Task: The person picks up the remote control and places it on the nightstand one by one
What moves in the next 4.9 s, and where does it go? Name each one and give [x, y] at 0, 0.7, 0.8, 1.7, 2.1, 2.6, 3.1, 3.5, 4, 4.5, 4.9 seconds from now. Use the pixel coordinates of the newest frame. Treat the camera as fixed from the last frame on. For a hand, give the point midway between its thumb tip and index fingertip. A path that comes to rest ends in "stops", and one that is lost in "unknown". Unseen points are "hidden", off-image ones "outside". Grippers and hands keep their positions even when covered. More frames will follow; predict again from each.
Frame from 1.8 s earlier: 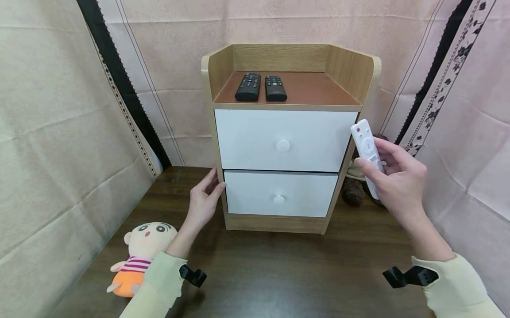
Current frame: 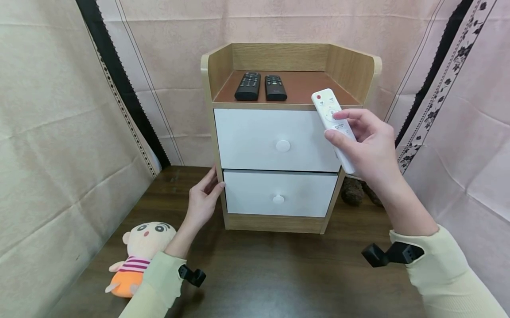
white remote with red button: [335, 127] [337, 113] [337, 111] [326, 95] [319, 95] [314, 85] [308, 84] [306, 82] [303, 85] [305, 87] [307, 89]
right hand: [328, 124] [332, 115] [332, 115] [332, 107] [326, 103] [319, 92] [315, 97] [312, 94] [305, 92] [311, 96] [313, 93]

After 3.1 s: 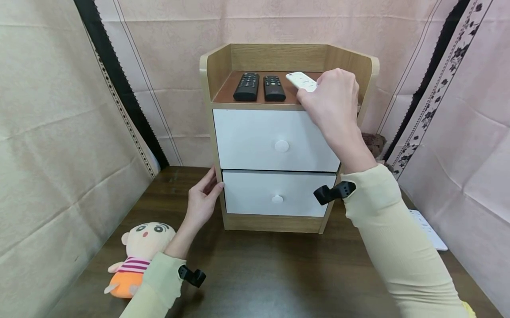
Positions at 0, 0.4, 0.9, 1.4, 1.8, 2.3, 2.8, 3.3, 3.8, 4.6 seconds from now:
right hand: [313, 97] [310, 94] [303, 92] [309, 96] [311, 94] [302, 92] [303, 90] [354, 92] [414, 125] [420, 192]

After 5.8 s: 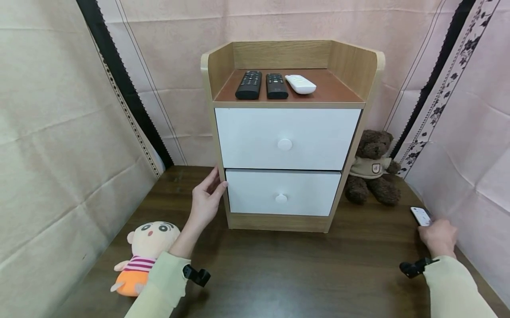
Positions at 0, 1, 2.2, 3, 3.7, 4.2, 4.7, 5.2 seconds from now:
long white remote: [428, 225] [424, 210] [423, 159] [417, 124] [398, 98] [371, 96] [349, 89] [338, 91]
right hand: [427, 227] [421, 211] [421, 158] [423, 126] [413, 108] [383, 97] [356, 90] [342, 90]

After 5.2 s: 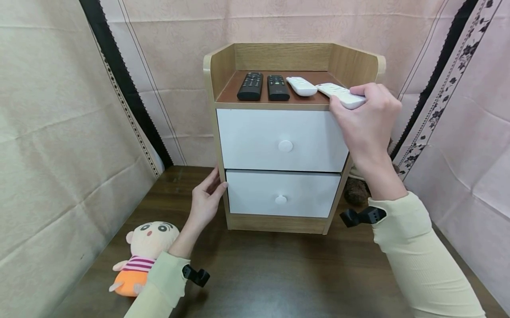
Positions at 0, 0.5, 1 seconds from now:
right hand: [343, 93] [341, 91] [356, 99]

